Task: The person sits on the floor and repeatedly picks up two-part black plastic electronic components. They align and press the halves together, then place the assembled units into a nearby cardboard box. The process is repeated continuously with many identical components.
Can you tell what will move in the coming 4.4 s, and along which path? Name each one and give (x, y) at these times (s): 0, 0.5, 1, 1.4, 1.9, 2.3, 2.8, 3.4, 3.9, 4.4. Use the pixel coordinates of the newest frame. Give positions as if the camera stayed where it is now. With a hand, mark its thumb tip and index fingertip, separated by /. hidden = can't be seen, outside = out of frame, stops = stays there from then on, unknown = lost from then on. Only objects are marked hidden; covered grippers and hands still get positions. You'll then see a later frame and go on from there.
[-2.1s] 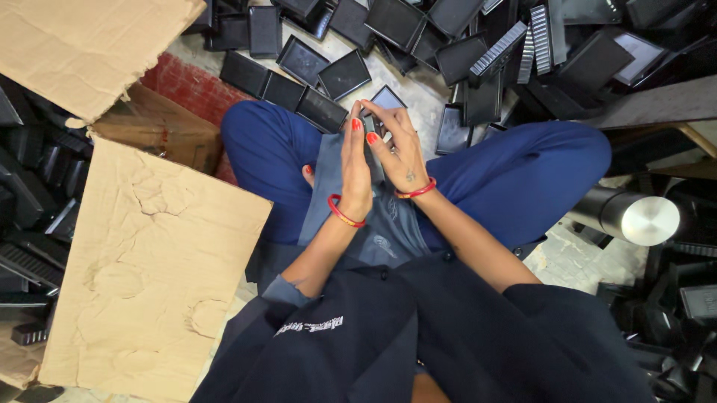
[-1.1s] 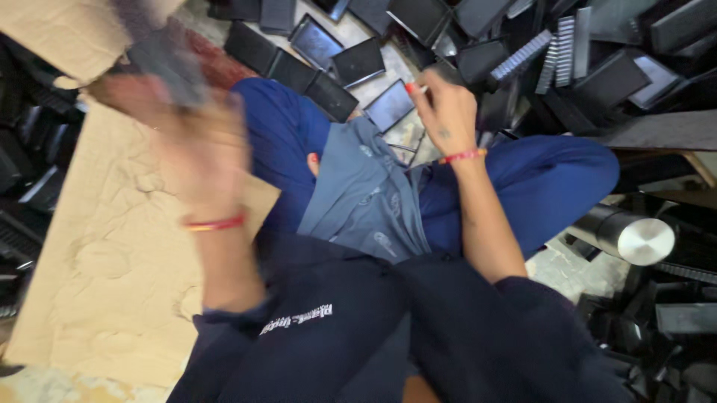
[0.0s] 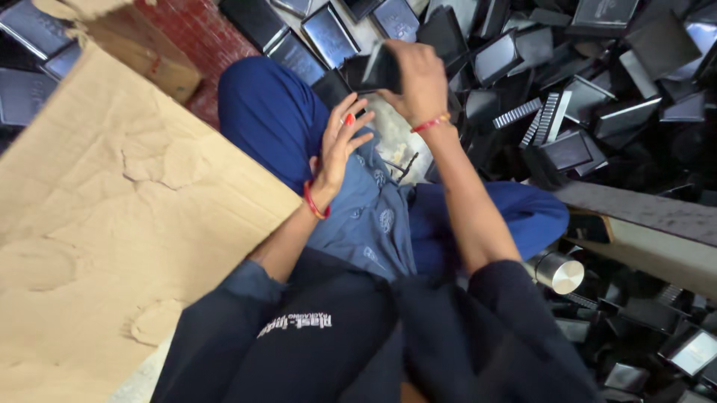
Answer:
black plastic case half: (381, 69) (385, 133) (382, 136) (388, 138) (402, 148) (393, 114) hidden hidden hidden hidden
ribbed black plastic case half: hidden hidden hidden hidden hidden hidden (429, 65) (332, 131) (356, 114) (369, 130)
left hand: (349, 118)/(352, 95) (385, 141)/(377, 101) (369, 128)/(376, 117) (384, 140)/(379, 112) (396, 169)/(394, 148) (367, 121)/(372, 117) (320, 69)/outside (327, 114)/(345, 110) (356, 98)/(367, 95) (366, 109)/(371, 95)
right hand: (381, 96)/(389, 44) (384, 155)/(408, 101) (414, 124)/(406, 109) (395, 130)/(398, 106) (416, 117)/(423, 134) (428, 97)/(435, 111) (425, 86)/(432, 87) (469, 37)/(470, 9) (366, 145)/(384, 123) (383, 118)/(382, 94)

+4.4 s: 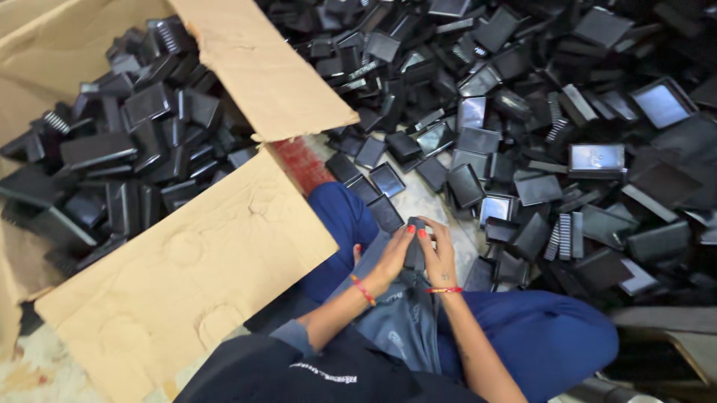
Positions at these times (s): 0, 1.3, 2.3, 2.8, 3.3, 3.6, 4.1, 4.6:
ribbed black plastic case half: hidden hidden (428, 256) (403, 243) (406, 241) (400, 233) (402, 235) (403, 239)
black plastic case half: hidden hidden hidden hidden (481, 188) (427, 231) (445, 227) (438, 254)
left hand: (410, 229)/(417, 224) (296, 159)/(315, 140) (424, 259)/(426, 229) (414, 245)/(404, 223) (398, 228)/(417, 231) (400, 223)/(411, 223) (392, 220)/(412, 221) (392, 225)/(413, 228)
right hand: (422, 235)/(422, 219) (468, 235)/(450, 244) (433, 245)/(442, 233) (423, 216)/(419, 212) (454, 210)/(472, 211) (408, 255)/(430, 226) (436, 240)/(450, 217) (447, 226)/(457, 209)

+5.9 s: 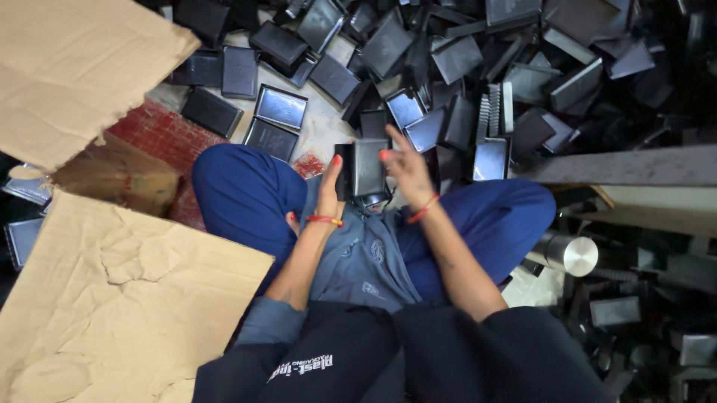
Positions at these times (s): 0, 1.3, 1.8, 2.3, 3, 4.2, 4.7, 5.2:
ribbed black plastic case half: (345, 171) (357, 175) (373, 195) (177, 114) hidden hidden hidden hidden
black plastic case half: (375, 201) (375, 201) (375, 201) (375, 201) (359, 172) (343, 179) (343, 185) (358, 187)
black plastic case half: (371, 168) (366, 175) (379, 200) (187, 122) hidden hidden hidden hidden
left hand: (338, 158)/(350, 146) (354, 171)/(342, 145) (371, 213)/(362, 193) (210, 168)/(224, 158) (345, 177)/(334, 157) (318, 166)/(354, 157) (323, 170)/(346, 152) (341, 170)/(343, 156)
right hand: (384, 154)/(388, 127) (373, 169)/(362, 138) (395, 157)/(396, 163) (400, 138)/(397, 143) (367, 176)/(369, 148) (414, 84)/(413, 62) (366, 175)/(365, 146) (370, 170)/(365, 146)

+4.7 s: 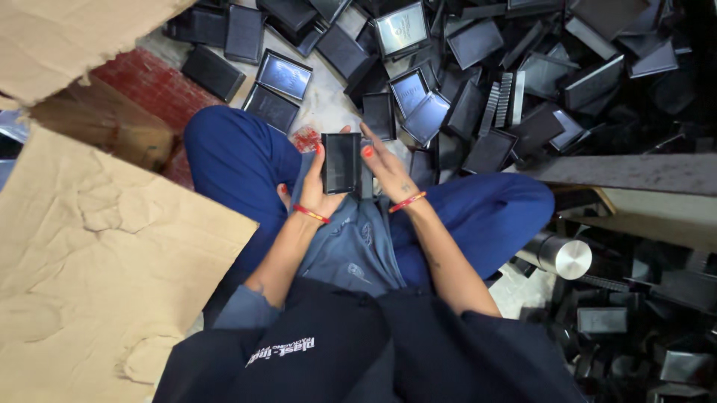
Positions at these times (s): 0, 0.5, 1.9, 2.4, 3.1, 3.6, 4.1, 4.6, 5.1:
black plastic case half: (339, 162) (353, 165) (209, 64) hidden hidden hidden hidden hidden hidden
black plastic case half: (365, 168) (367, 165) (211, 68) hidden hidden hidden hidden hidden hidden
ribbed black plastic case half: hidden hidden hidden (346, 113) (306, 143) (329, 151) (327, 146) (329, 157) outside
black plastic case half: hidden hidden hidden hidden (394, 29) (355, 147) (336, 151) (334, 159) outside
left hand: (320, 145)/(347, 129) (340, 148)/(344, 135) (195, 122)/(205, 99) (349, 171)/(354, 125) (283, 133)/(302, 109) (317, 134)/(328, 124) (322, 138)/(320, 128) (322, 177)/(316, 154) outside/(25, 112)
right hand: (365, 155)/(367, 125) (368, 149)/(366, 124) (405, 121)/(391, 129) (356, 137)/(361, 136) (398, 56)/outside (357, 153)/(358, 110) (340, 160)/(340, 117) (337, 163)/(338, 136) (368, 134)/(375, 131)

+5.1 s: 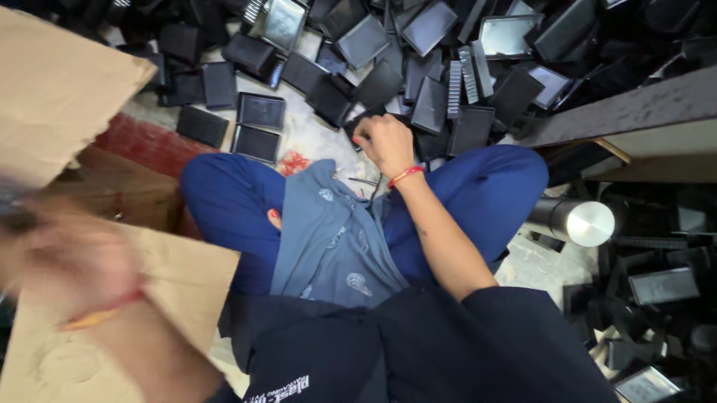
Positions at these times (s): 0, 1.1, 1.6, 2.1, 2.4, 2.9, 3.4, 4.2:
ribbed black plastic case half: (361, 127) (307, 192) (316, 185) (320, 184) (320, 181) (329, 200) hidden hidden
black plastic case half: hidden (336, 101) (324, 169) (325, 174) (327, 178) (335, 202) hidden hidden
left hand: (19, 244)/(33, 200) (285, 184)/(304, 171) (312, 173)/(304, 148) (308, 168)/(304, 146) (317, 172)/(311, 149) (340, 211)/(327, 188) outside (413, 243)/(391, 200)
right hand: (351, 143)/(359, 139) (325, 103)/(340, 79) (322, 174)/(323, 140) (321, 175)/(319, 145) (324, 175)/(322, 148) (329, 167)/(343, 171) (415, 133)/(414, 67) (397, 124)/(422, 65)

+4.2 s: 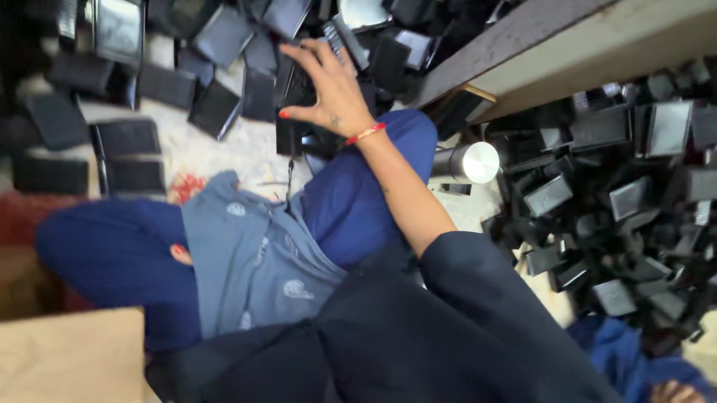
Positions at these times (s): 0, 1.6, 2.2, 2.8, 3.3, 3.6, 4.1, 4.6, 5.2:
ribbed black plastic case half: hidden (195, 192) (226, 171) (239, 185) (252, 220) hidden hidden hidden hidden
black plastic case half: hidden hidden (263, 136) (247, 181) (260, 219) hidden hidden hidden hidden
ribbed black plastic case half: hidden hidden hidden (333, 65) (333, 65) (333, 65) (333, 65) (332, 71) (220, 163)
black plastic case half: hidden hidden hidden hidden hidden hidden (272, 135) (250, 126) (218, 113)
left hand: (334, 227)/(299, 192) (161, 191)/(190, 168) (200, 168)/(227, 146) (228, 179)/(231, 161) (266, 230)/(257, 234) outside (273, 165)/(270, 145) (319, 71)/(331, 56) (215, 146)/(196, 153)
right hand: (284, 114)/(287, 46) outside (274, 122)/(254, 97) (232, 186)/(221, 154) (233, 204)/(248, 192) (271, 130)/(289, 111) (283, 129)/(285, 113) (253, 118)/(251, 102) (217, 126)/(243, 122)

